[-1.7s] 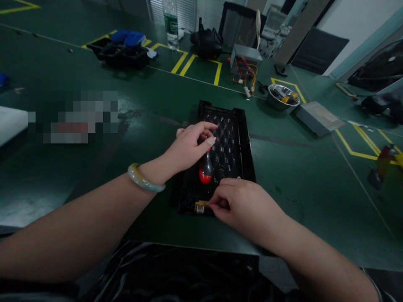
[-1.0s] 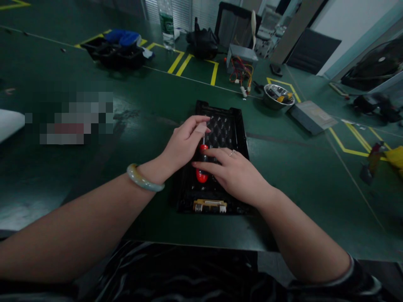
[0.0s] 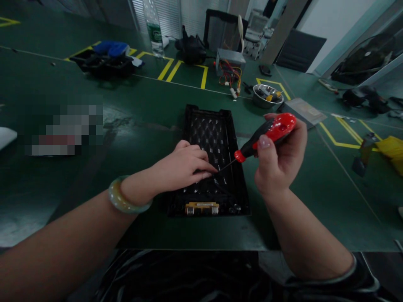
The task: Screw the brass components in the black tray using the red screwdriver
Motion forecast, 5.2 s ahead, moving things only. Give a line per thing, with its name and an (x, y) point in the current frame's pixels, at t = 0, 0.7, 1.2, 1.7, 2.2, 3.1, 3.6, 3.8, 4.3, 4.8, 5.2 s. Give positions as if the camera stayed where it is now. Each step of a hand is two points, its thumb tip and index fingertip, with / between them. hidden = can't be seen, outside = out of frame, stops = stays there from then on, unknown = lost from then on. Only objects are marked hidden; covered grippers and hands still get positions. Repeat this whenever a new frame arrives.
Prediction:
red and black screwdriver: (257, 142) (250, 149) (260, 150) (257, 151) (250, 154) (245, 153) (251, 148) (253, 149) (253, 154) (243, 159) (243, 160)
left hand: (210, 175)/(215, 173) (212, 172)/(212, 173) (200, 191)/(204, 188) (191, 192)/(196, 195) (193, 187)/(201, 186) (190, 183)/(193, 183) (190, 190)/(191, 186) (190, 187)/(191, 186) (188, 187)/(189, 187) (188, 198)/(183, 200) (189, 199)/(183, 198)
right hand: (264, 138)/(270, 120) (260, 145)/(260, 127) (273, 147)/(273, 125) (271, 150)/(266, 129) (260, 151)/(258, 131) (250, 156)/(260, 130) (257, 150)/(266, 129) (261, 149)/(269, 129) (260, 154)/(268, 132) (249, 162)/(254, 141) (251, 161)/(255, 141)

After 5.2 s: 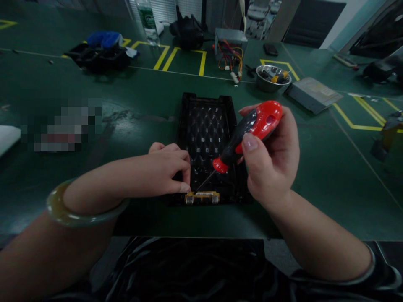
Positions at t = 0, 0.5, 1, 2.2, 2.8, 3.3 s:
red and black screwdriver: (240, 143) (241, 147) (234, 150) (267, 130) (269, 126) (288, 121)
left hand: (189, 188)/(183, 188) (186, 185)/(183, 189) (188, 184)/(184, 188) (187, 184)/(182, 187) (198, 170)/(205, 163) (209, 172)/(212, 167)
right hand: (245, 140)/(251, 117) (240, 159)/(253, 114) (238, 162)/(234, 113) (256, 134)/(285, 88) (258, 121)/(284, 91) (292, 106)/(309, 87)

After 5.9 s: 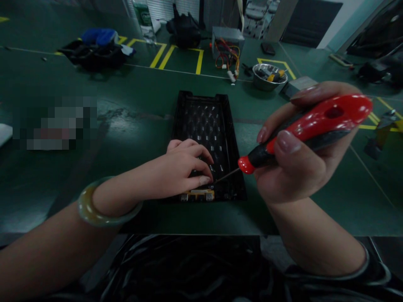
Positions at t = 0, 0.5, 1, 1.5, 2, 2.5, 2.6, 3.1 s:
red and black screwdriver: (286, 141) (272, 139) (265, 136) (292, 115) (256, 119) (285, 122) (294, 123) (309, 123)
left hand: (209, 179)/(210, 183) (210, 183)/(211, 186) (210, 184)/(211, 185) (206, 163)/(209, 166) (197, 153)/(200, 149) (204, 159)/(207, 158) (204, 161)/(207, 159) (204, 168)/(208, 165)
right hand: (281, 139)/(309, 103) (253, 150)/(299, 102) (239, 179)/(260, 88) (296, 108)/(321, 79) (247, 119)/(272, 94) (288, 120)/(313, 86) (305, 119)/(327, 83) (331, 125)/(349, 80)

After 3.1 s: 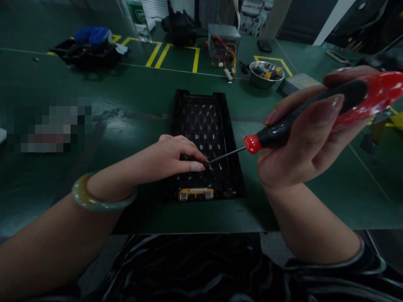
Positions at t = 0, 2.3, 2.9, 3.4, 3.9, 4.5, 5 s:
red and black screwdriver: (305, 118) (314, 128) (302, 131) (300, 131) (278, 117) (286, 118) (318, 104)
left hand: (202, 167)/(206, 164) (216, 180)/(213, 183) (219, 191)/(216, 186) (218, 190)/(215, 187) (217, 189)/(218, 187) (218, 189)/(218, 187) (219, 192)/(217, 188)
right hand: (327, 120)/(343, 74) (384, 94)/(301, 83) (356, 120)/(299, 95) (306, 117)/(313, 85) (262, 151)/(276, 65) (263, 136)/(283, 83) (358, 91)/(315, 41)

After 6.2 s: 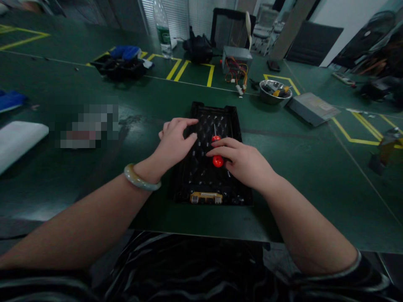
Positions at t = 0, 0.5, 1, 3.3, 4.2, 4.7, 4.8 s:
red and black screwdriver: (217, 148) (353, 172) stops
black plastic tray: (213, 154) (213, 155) (214, 156) (336, 169) stops
right hand: (228, 158)/(208, 155) (237, 144)/(236, 125) (235, 154)/(241, 153) (359, 202)/(356, 199) (347, 205)/(340, 200) (341, 199)/(338, 202) (341, 199)/(337, 201)

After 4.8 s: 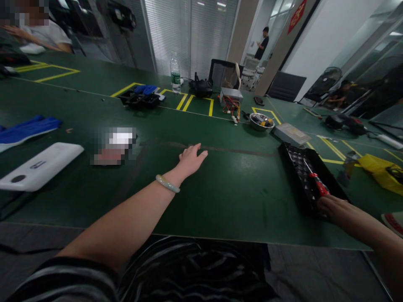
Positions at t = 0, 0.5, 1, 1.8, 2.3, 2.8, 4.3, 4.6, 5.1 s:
black plastic tray: (312, 180) (314, 182) (311, 180) (216, 167) stops
small brass-colored connector board: (327, 209) (327, 209) (327, 209) (327, 209) (208, 176) (218, 176) (230, 160) (229, 159) (218, 175)
left hand: (207, 151)/(202, 144) (207, 151)/(202, 145) (207, 151)/(202, 144) (203, 144)/(198, 137) (201, 147)/(199, 139) (209, 178)/(215, 179) (219, 168)/(220, 159) (219, 169)/(218, 160) (204, 142)/(209, 141)
right hand: (320, 207)/(319, 210) (337, 190)/(346, 190) (326, 190)/(329, 191) (234, 175)/(239, 176) (199, 203)/(199, 198) (201, 199)/(200, 201) (228, 162)/(222, 160) (224, 165)/(221, 162) (221, 176)/(221, 177)

